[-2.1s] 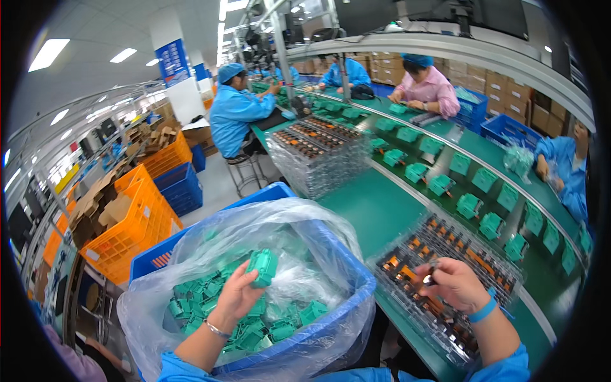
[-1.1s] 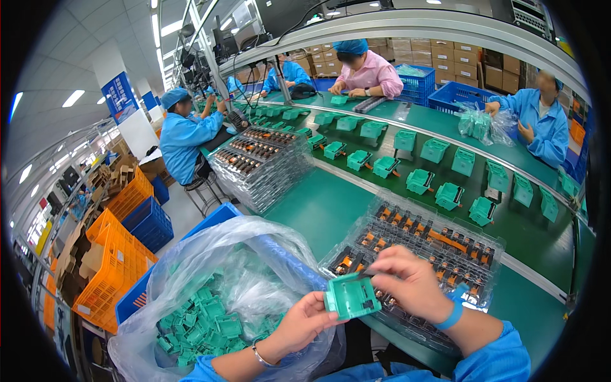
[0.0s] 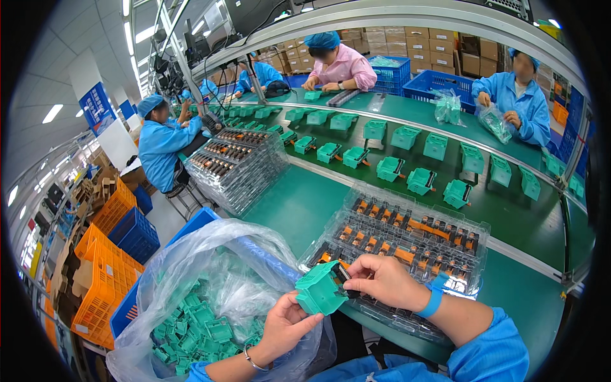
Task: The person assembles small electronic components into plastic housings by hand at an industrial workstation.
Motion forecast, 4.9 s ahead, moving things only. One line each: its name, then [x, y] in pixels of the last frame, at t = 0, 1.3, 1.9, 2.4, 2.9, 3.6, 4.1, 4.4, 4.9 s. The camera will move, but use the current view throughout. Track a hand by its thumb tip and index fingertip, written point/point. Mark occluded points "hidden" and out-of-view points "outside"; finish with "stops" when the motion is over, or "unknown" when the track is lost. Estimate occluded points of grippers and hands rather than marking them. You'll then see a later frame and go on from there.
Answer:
green plastic housing: [321, 289] [430, 217] [488, 208] [484, 206] [466, 227] stops
green plastic housing: hidden hidden hidden hidden hidden [191, 304] [288, 328] [308, 342] [280, 327]
black component with orange ribbon cable: [343, 274] hidden [495, 212] [494, 207] hidden hidden hidden hidden hidden
black component with orange ribbon cable: hidden hidden hidden hidden [342, 271] [345, 252] [309, 300] [311, 291] [315, 274]
left hand: [318, 317]/[310, 299] [296, 308]/[282, 284] [203, 328]/[192, 318] [206, 323]/[193, 320] [204, 327]/[195, 320] [184, 309]/[185, 301] [283, 322]/[279, 296] [288, 336]/[274, 287] [266, 333]/[281, 313]
right hand: [347, 285]/[350, 277] [448, 227]/[456, 218] [493, 207]/[495, 209] [494, 201]/[498, 202] [354, 283]/[348, 268] [347, 258]/[354, 254] [321, 311]/[316, 286] [326, 315]/[327, 313] [316, 296]/[312, 289]

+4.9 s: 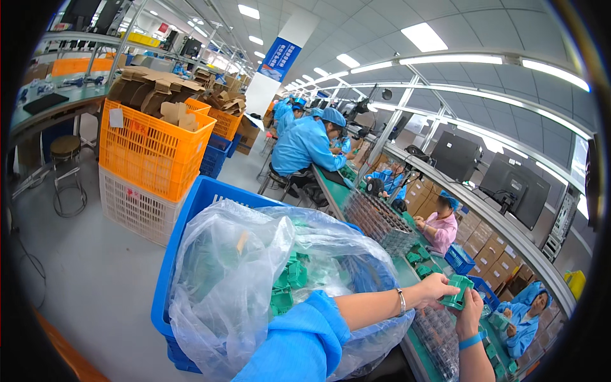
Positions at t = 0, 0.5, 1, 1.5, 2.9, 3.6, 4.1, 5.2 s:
green plastic housing: [456, 291] [429, 249] [420, 263] [418, 273] [384, 221] [435, 308] [433, 314] [474, 344]
black component with orange ribbon cable: [457, 289] [466, 280] [451, 286] [446, 286] [456, 297] [457, 311] [443, 317] [479, 347]
left hand: [458, 287]/[453, 289] [439, 251]/[436, 257] [428, 265]/[420, 270] [425, 271]/[418, 275] [395, 235]/[392, 238] [439, 311]/[438, 307] [438, 316]/[437, 311] [399, 289]/[397, 279]
right hand: [469, 287]/[461, 289] [469, 282]/[467, 278] [456, 279]/[452, 279] [448, 284]/[446, 283] [458, 298]/[456, 301] [460, 314]/[460, 313] [448, 318]/[447, 318] [477, 346]/[479, 348]

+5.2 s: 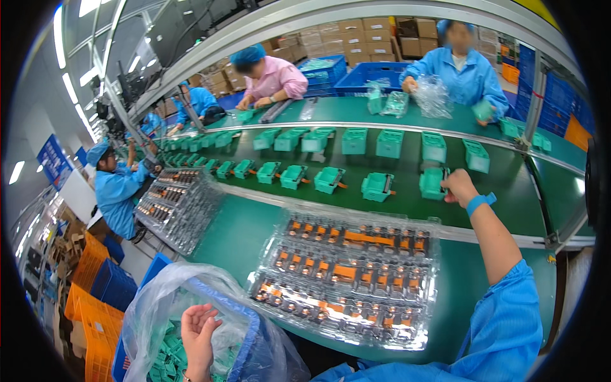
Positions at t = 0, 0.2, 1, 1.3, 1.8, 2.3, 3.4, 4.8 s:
green plastic housing: [432, 182] [427, 191] [386, 194] stops
green plastic housing: hidden hidden hidden [181, 347] [180, 339] [234, 314] [229, 306] [266, 330]
black component with orange ribbon cable: [446, 181] hidden hidden hidden [396, 191] stops
black component with orange ribbon cable: hidden hidden hidden hidden hidden [336, 290] [309, 256] [286, 314]
left hand: [213, 321]/[202, 309] [188, 342]/[182, 336] [179, 341]/[166, 334] [181, 351]/[169, 342] [177, 342]/[180, 336] [227, 323]/[231, 309] [236, 315]/[229, 300] [270, 343]/[253, 321]
right hand: [440, 182]/[446, 181] [437, 190]/[442, 192] [424, 205]/[420, 196] [390, 260]/[388, 250] [349, 298]/[346, 290] [338, 287]/[333, 282] [310, 260]/[309, 249] [295, 324]/[299, 317]

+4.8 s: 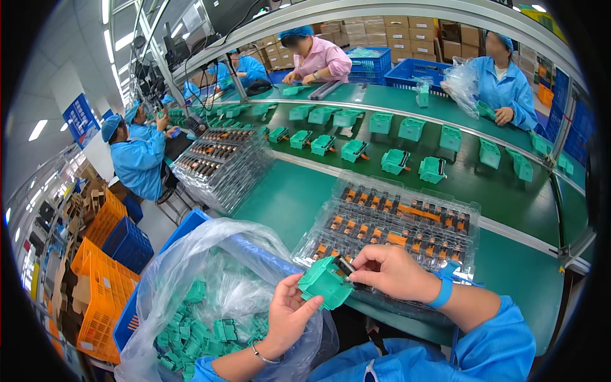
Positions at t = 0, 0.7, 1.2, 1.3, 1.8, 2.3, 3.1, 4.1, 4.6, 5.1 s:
green plastic housing: [325, 283] [361, 283] [478, 178] [475, 177] [451, 180] [421, 164] stops
black component with orange ribbon cable: [346, 267] [390, 273] [498, 176] [492, 176] [465, 178] hidden hidden hidden hidden [429, 163]
clear plastic tray: [391, 244] [391, 244] [391, 244] [391, 244] [388, 250] [432, 251] hidden [499, 338] hidden hidden
left hand: [320, 300]/[305, 276] [361, 300]/[347, 272] [332, 263]/[324, 233] [318, 254]/[308, 228] [306, 247]/[300, 235] [334, 225]/[333, 216] [503, 240]/[506, 220] unknown
right hand: [354, 278]/[358, 272] [386, 285]/[387, 273] [488, 184]/[491, 184] [481, 180]/[485, 182] [455, 180]/[459, 183] [530, 275]/[514, 263] unknown

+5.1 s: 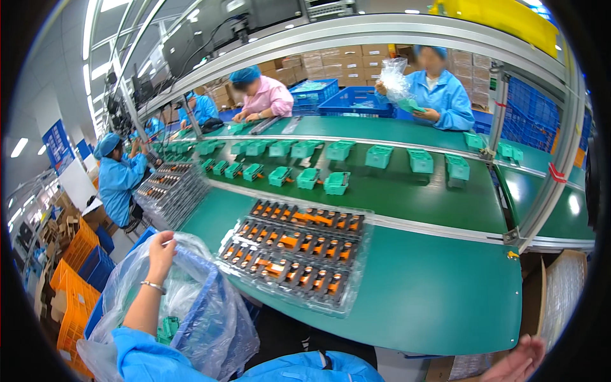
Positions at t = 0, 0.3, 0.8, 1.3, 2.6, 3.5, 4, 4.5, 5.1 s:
green plastic housing: hidden hidden [177, 325] [164, 320] [283, 241] [286, 251] [291, 232] [367, 181] [322, 175]
black component with orange ribbon cable: hidden hidden hidden [354, 208] [300, 220] [300, 240] [305, 221] [375, 177] [329, 172]
left hand: [180, 239]/[179, 232] [161, 270]/[158, 264] [180, 330]/[168, 318] [164, 325]/[154, 315] [277, 250]/[270, 245] [283, 263]/[274, 252] [277, 264]/[271, 245] [155, 311]/[153, 308] [161, 297]/[158, 299]

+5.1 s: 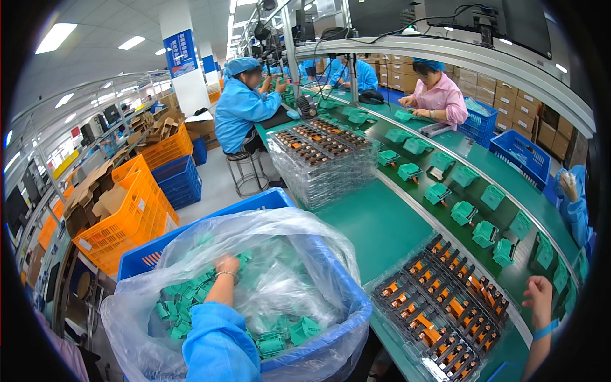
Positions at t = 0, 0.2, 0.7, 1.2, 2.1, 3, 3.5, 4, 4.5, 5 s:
green plastic housing: [241, 261] [239, 263] [248, 264] [447, 299] [448, 324] [454, 334] [516, 294] [505, 260] [501, 256] [501, 256]
black component with orange ribbon cable: [500, 316] [500, 316] [500, 316] [498, 313] [478, 315] [469, 329] [522, 292] [514, 264] [511, 256] [511, 256]
left hand: [236, 259]/[229, 258] [238, 264]/[229, 258] [247, 281]/[250, 264] [436, 297]/[441, 295] [435, 335]/[441, 305] [439, 346]/[446, 313] [387, 322]/[397, 304] [202, 287]/[200, 274] [213, 258]/[208, 250] [204, 241]/[196, 238]
right hand: [532, 282]/[531, 282] [531, 308]/[530, 306] [519, 326]/[518, 324] [499, 319]/[500, 312] [473, 327]/[478, 318] [458, 338]/[462, 333] [512, 308]/[516, 301] [510, 262]/[513, 265] [536, 272]/[534, 273] [535, 307]/[536, 305]

